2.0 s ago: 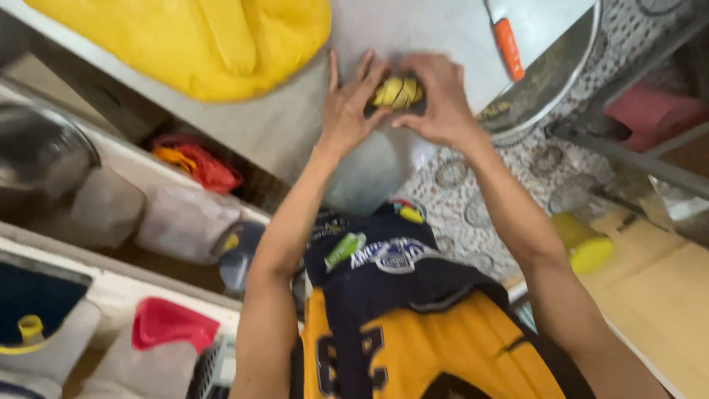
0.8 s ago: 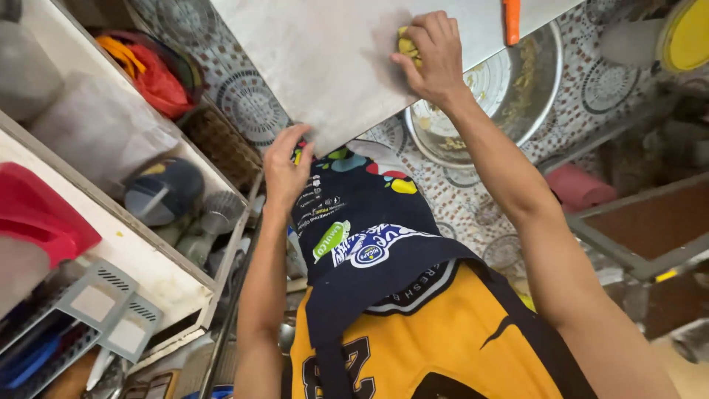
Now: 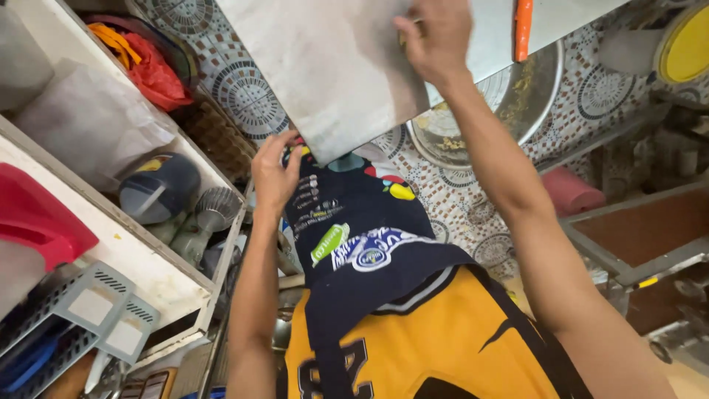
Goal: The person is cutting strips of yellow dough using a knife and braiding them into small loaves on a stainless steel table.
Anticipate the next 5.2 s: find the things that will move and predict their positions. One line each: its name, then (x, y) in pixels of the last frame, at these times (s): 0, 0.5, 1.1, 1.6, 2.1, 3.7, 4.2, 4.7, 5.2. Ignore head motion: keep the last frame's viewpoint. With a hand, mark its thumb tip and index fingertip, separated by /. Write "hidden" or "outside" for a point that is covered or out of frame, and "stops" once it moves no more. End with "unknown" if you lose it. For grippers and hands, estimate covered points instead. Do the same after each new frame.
braided yellow dough ball with dark streaks: (412, 32) (399, 32) (438, 44) (415, 3) hidden outside stops
long knife with orange handle: (524, 17) (524, 17) (524, 17) (524, 17) (524, 17) outside outside (609, 7) outside
left hand: (301, 147)/(298, 135) (306, 190)/(308, 182) (265, 150)/(266, 137) (279, 152)/(280, 141) (273, 121)/(274, 107) outside outside outside (474, 1)/outside
right hand: (400, 19)/(414, 22) (384, 56)/(396, 15) (414, 60)/(447, 23) outside unknown

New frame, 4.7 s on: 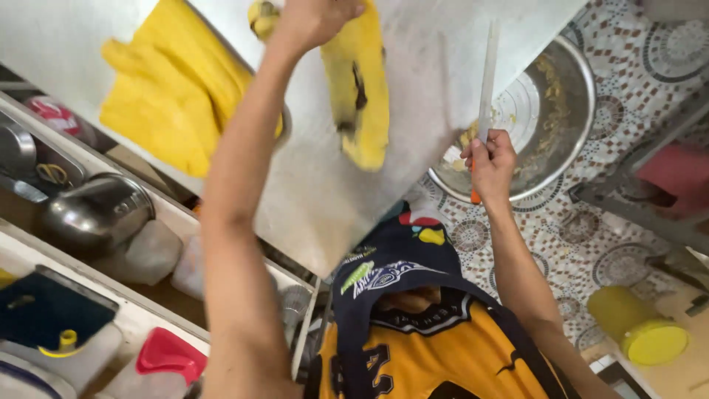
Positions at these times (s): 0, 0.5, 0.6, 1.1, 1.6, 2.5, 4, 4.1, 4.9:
yellow dough piece with dark filling: (358, 83) (352, 69) (350, 68) (361, 90) (364, 131) (365, 131) (332, 43) (315, 5) (329, 31)
long knife with orange handle: (485, 111) (379, 73) (367, 76) (361, 77) (373, 207) (379, 165) (404, 69) stops
left hand: (360, 5)/(333, 10) (377, 148)/(368, 113) (369, 145)/(363, 112) (349, 173)/(348, 146) (348, 174)/(349, 146) (364, 175)/(361, 147) unknown
right hand: (477, 140)/(477, 141) (383, 119)/(387, 85) (373, 116)/(375, 82) (365, 118)/(361, 78) (380, 249)/(375, 225) (384, 216)/(382, 188) (314, 71)/(311, 64) (312, 105)/(305, 87) outside

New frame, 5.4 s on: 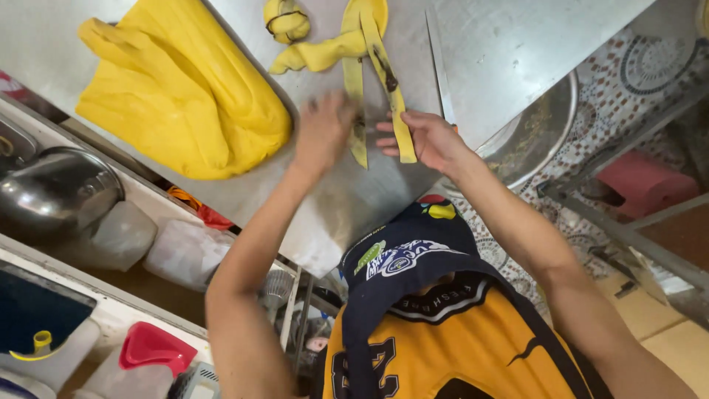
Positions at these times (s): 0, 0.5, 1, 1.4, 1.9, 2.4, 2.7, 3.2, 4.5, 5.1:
yellow dough piece with dark filling: (360, 61) (361, 62) (364, 63) (369, 57) (367, 72) (366, 76) (362, 77) (361, 82) (369, 82) (366, 74)
left hand: (350, 121)/(355, 111) (389, 116)/(389, 106) (305, 71)/(310, 37) (346, 99)/(343, 72) (363, 125)/(345, 102) (374, 126)/(369, 119) (402, 132)/(400, 102) (323, 109)/(320, 105) (372, 130)/(354, 114) (363, 142)/(368, 131)
right hand: (401, 115)/(386, 116) (401, 131)/(399, 124) (359, 122)/(345, 111) (381, 95)/(370, 68) (362, 118)/(358, 108) (416, 123)/(416, 124) (355, 137)/(358, 139) (366, 129)/(368, 130) (374, 138)/(372, 133) (374, 140)/(373, 140)

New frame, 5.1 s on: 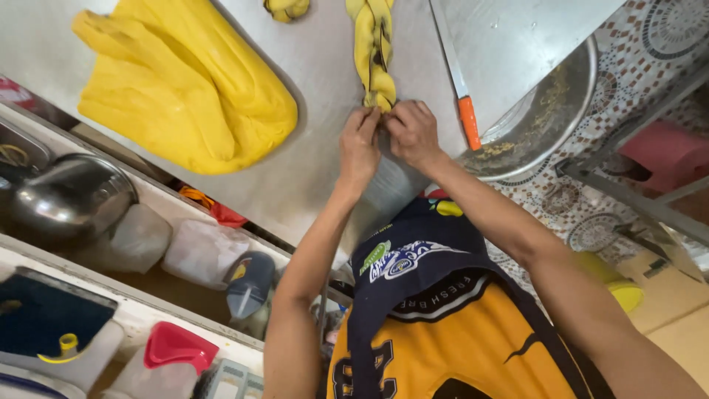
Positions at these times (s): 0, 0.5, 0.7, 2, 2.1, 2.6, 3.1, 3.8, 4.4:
yellow dough piece with dark filling: (374, 50) (379, 45) (378, 48) (384, 86) (382, 95) (390, 109) (386, 125) (375, 137) (393, 115)
left hand: (375, 124)/(380, 112) outside outside/(362, 0) (389, 103)/(383, 66) (386, 103)/(381, 62) (386, 118)/(379, 89) (392, 134)/(379, 95) (309, 235)/(301, 222) (311, 238)/(309, 223)
right hand: (386, 121)/(386, 121) outside outside (384, 108)/(393, 73) (386, 105)/(391, 77) (386, 118)/(392, 98) (375, 148)/(401, 111) (363, 153)/(373, 124) (372, 121)/(386, 115)

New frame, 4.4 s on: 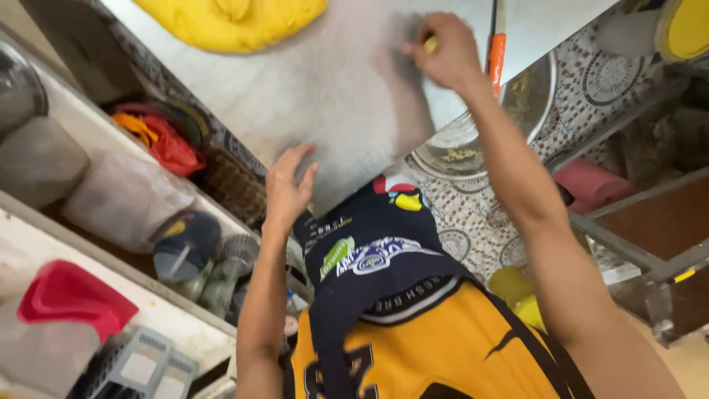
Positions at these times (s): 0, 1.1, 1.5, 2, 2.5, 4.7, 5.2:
yellow dough piece with dark filling: (430, 44) (406, 83) (421, 77) (406, 39) (409, 52) outside outside
left hand: (315, 161)/(314, 145) (293, 209)/(292, 189) (282, 200)/(276, 182) (281, 200)/(272, 186) (251, 228)/(243, 212) outside outside
right hand: (404, 48)/(422, 43) (385, 103)/(408, 57) (433, 94)/(409, 62) (387, 34)/(401, 31) (396, 90)/(414, 29) outside outside

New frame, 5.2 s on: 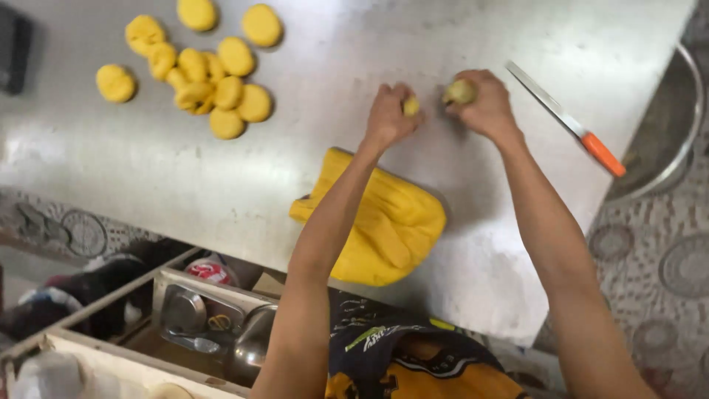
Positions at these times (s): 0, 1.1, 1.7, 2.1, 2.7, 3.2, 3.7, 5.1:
braided yellow dough ball with dark streaks: (410, 106) hidden hidden hidden hidden (343, 101) hidden hidden
yellow dough piece with dark filling: (460, 92) hidden hidden hidden hidden (365, 101) hidden hidden
large folded slab of yellow dough: (374, 222) (375, 220) (376, 209) (381, 210) (312, 222) (326, 218) (253, 217) (253, 217)
left hand: (416, 111)/(410, 96) (310, 222)/(316, 187) (337, 244)/(336, 220) (356, 235)/(353, 210) (249, 245)/(253, 227) (242, 238)/(234, 213) (91, 249)/(87, 235) outside
right hand: (451, 104)/(455, 77) (382, 251)/(414, 223) (380, 240)/(393, 223) (402, 234)/(412, 222) (346, 248)/(356, 236) (338, 216)/(350, 197) (157, 212)/(158, 186) (32, 258)/(20, 234)

